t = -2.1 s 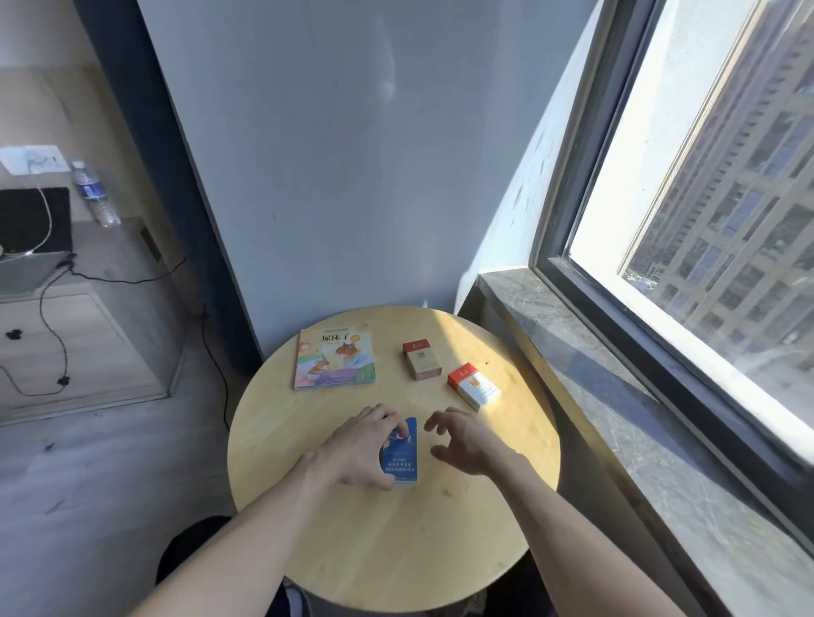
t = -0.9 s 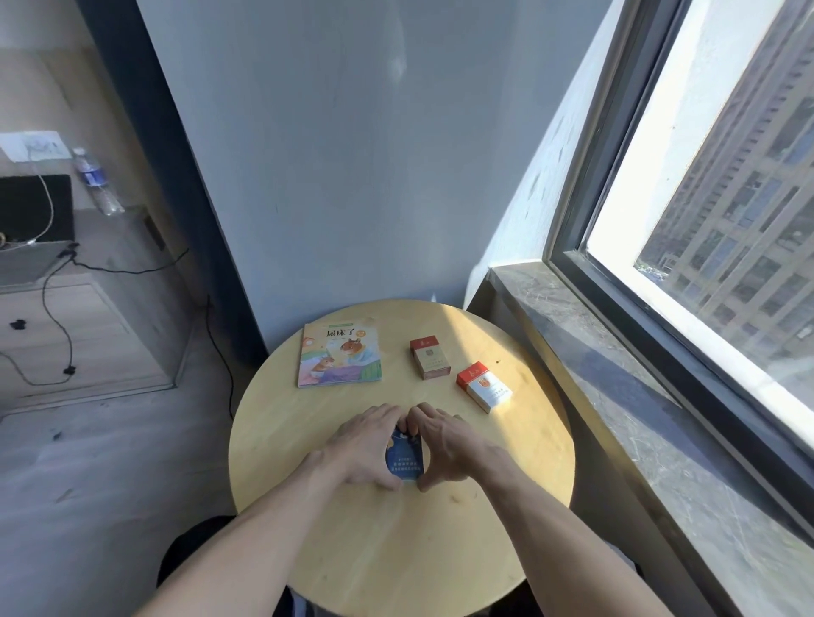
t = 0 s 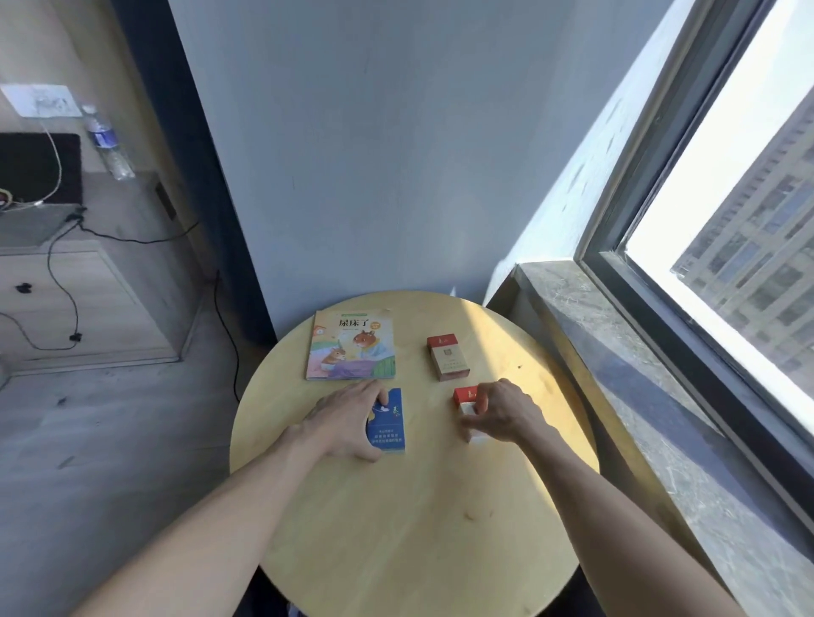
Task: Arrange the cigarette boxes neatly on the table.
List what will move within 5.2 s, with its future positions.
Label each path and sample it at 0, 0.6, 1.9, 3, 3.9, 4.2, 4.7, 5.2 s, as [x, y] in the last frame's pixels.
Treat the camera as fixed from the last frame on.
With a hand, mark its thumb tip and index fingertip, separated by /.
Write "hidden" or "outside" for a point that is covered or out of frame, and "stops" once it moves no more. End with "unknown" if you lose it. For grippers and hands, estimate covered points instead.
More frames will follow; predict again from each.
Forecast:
blue cigarette box: [387, 420] [384, 414] [410, 432] [421, 426] stops
red and tan cigarette box: [446, 356] [439, 356] [472, 411] [454, 425] stops
left hand: [382, 454]/[385, 406] [380, 449]/[383, 399] [404, 466]/[407, 417] [412, 420]/[393, 403] [404, 428]/[409, 433] stops
right hand: [457, 417]/[475, 408] [449, 379]/[438, 354] [482, 443]/[463, 394] [455, 455]/[440, 405] stops

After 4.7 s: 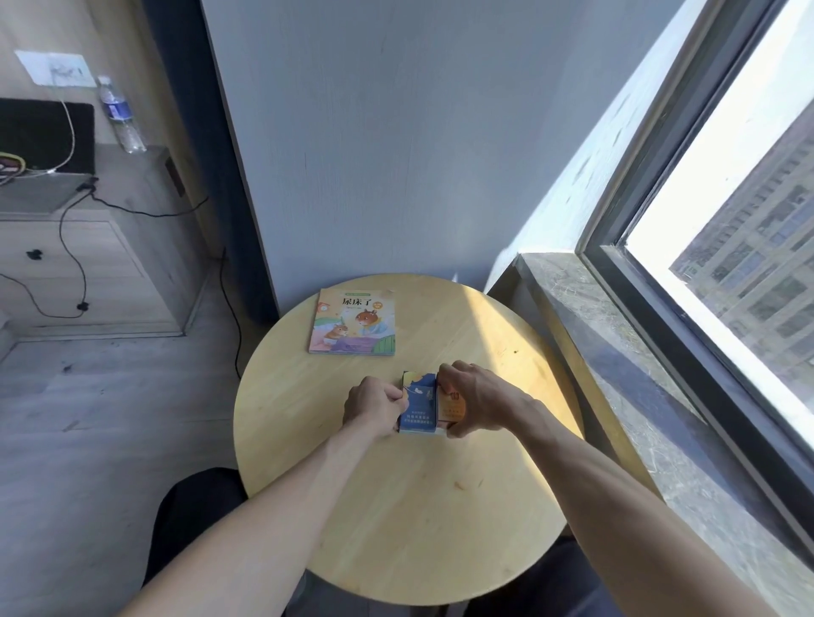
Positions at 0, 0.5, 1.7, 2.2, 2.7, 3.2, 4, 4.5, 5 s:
blue cigarette box: [418, 402] [419, 402] [419, 401] [419, 401] [456, 366] [445, 322] stops
red and tan cigarette box: [450, 403] [451, 403] [451, 403] [450, 403] [486, 369] [471, 322] stops
left hand: [404, 402]/[403, 401] [404, 401]/[404, 402] [405, 401]/[405, 408] [407, 400]/[405, 400] [440, 363]/[443, 361] [436, 323]/[436, 321] stops
right hand: [447, 432]/[440, 385] [447, 433]/[438, 385] [446, 432]/[438, 385] [446, 431]/[437, 384] [481, 392]/[473, 350] [466, 345]/[465, 311] stops

